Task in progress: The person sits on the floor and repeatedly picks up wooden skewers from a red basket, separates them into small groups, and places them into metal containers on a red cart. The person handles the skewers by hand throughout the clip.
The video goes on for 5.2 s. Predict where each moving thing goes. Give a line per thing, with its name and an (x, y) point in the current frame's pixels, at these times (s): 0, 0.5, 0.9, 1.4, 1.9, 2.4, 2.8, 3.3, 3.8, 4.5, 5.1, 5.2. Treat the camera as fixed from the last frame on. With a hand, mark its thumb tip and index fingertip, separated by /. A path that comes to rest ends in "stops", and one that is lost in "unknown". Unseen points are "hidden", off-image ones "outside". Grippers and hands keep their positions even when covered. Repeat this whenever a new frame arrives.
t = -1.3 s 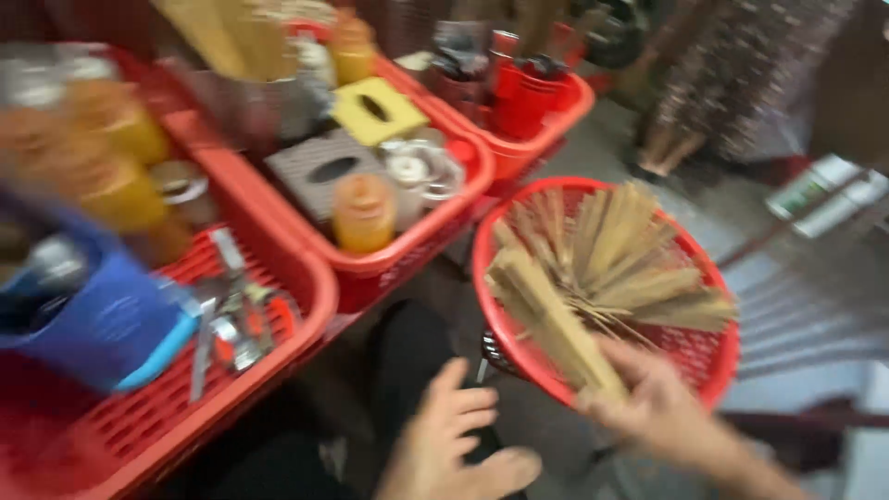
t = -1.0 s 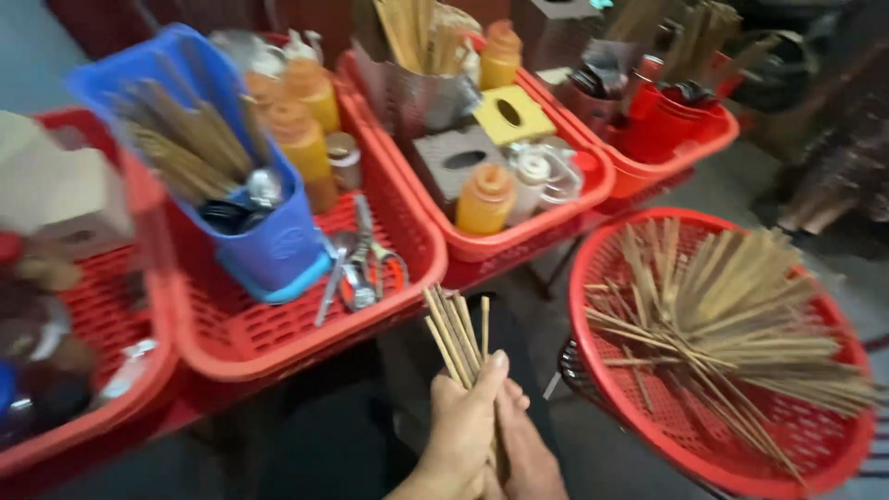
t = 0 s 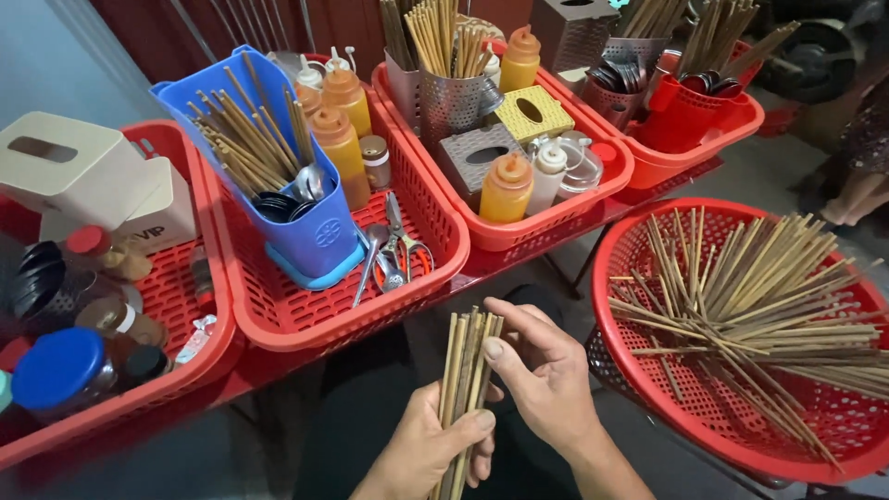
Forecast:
bundle of light wooden skewers: (463, 400) (455, 405) (460, 408) (449, 409) (444, 406) (435, 402) (436, 412) (449, 409) (458, 413) (448, 409) stops
small bunch of dark wooden skewers: hidden hidden hidden hidden hidden hidden (477, 402) (500, 374) (521, 349) (566, 351) (549, 384) (558, 388)
left hand: (495, 410)/(497, 396) (484, 403)/(495, 401) (490, 406)/(500, 395) (475, 402)/(484, 391) (478, 413)/(482, 394) (472, 410)/(466, 398) (469, 416)/(469, 395) (487, 414)/(489, 403) (486, 407)/(491, 397) (481, 422)/(484, 407) (453, 378)/(478, 374) (458, 380)/(477, 379)
right hand: (488, 341)/(484, 304) (500, 339)/(493, 306) (489, 339)/(488, 309) (495, 335)/(489, 314) (480, 344)/(471, 327) (489, 374)/(473, 350) (479, 405)/(473, 394) (494, 364)/(487, 367) (478, 338)/(478, 301) (521, 340)/(522, 321) (533, 392)/(522, 380) (538, 385)/(524, 377)

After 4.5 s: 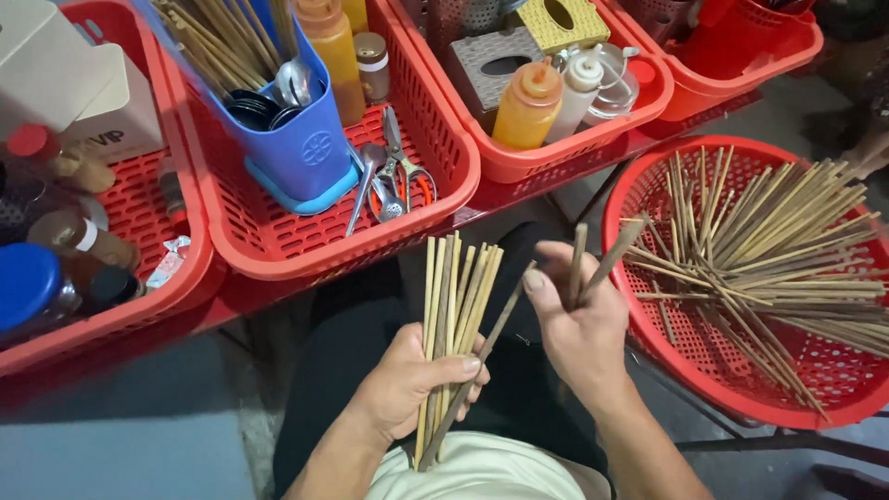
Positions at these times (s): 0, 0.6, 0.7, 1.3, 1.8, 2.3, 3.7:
bundle of light wooden skewers: (446, 347) (440, 342) (446, 345) (465, 356) (447, 352) (431, 345) (430, 348)
small bunch of dark wooden skewers: (581, 294) (554, 326) (564, 331) (543, 296) (545, 315) (594, 298) (572, 302)
left hand: (481, 362)/(484, 347) (454, 317)/(479, 313) (459, 318)/(478, 318) (487, 342)/(494, 343) (479, 354)/(479, 339) (467, 344)/(470, 293) (460, 353)/(465, 326)
right hand: (531, 280)/(535, 260) (537, 334)/(525, 321) (543, 327)/(528, 319) (497, 291)/(501, 256) (501, 301)/(503, 268) (578, 274)/(557, 307) (548, 264)/(533, 284)

